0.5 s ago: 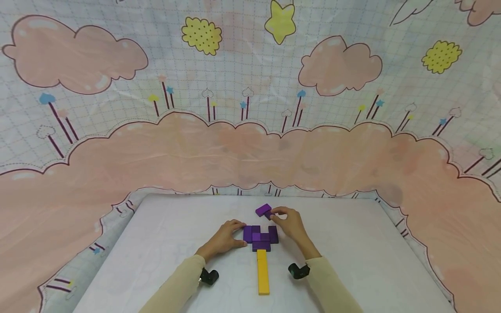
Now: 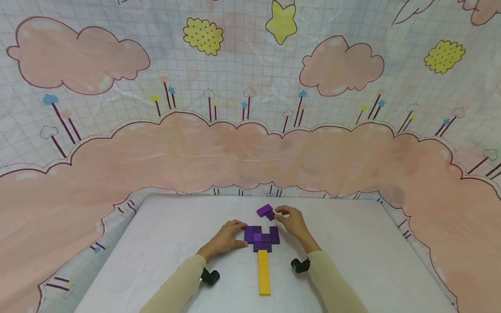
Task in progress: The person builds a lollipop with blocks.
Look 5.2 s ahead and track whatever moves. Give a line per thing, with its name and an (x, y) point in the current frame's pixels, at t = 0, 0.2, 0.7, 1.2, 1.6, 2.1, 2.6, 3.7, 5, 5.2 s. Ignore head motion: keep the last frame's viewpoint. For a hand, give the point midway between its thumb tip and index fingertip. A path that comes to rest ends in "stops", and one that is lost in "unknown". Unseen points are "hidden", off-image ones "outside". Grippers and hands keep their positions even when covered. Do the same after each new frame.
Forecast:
right hand: (270, 213) (269, 213) (267, 213) (267, 211) (269, 212) (272, 211) (273, 211) (268, 216) (264, 222) (263, 222)

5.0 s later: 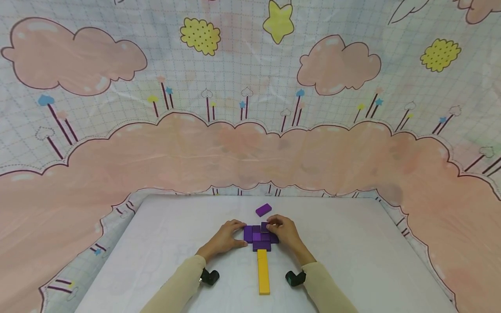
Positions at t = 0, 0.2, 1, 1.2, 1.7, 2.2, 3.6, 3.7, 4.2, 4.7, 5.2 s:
right hand: (262, 224) (261, 224) (262, 225) (261, 225) (261, 225) (261, 226) (266, 217) (266, 215) (267, 209) stops

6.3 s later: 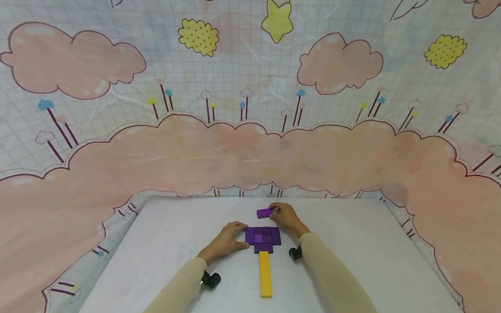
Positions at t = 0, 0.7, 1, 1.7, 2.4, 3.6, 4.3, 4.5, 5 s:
bright purple rectangular block: (265, 213) (268, 212) (269, 214) (268, 216) (265, 219) (263, 222) stops
right hand: (264, 212) (268, 212) (269, 214) (269, 218) (266, 220) stops

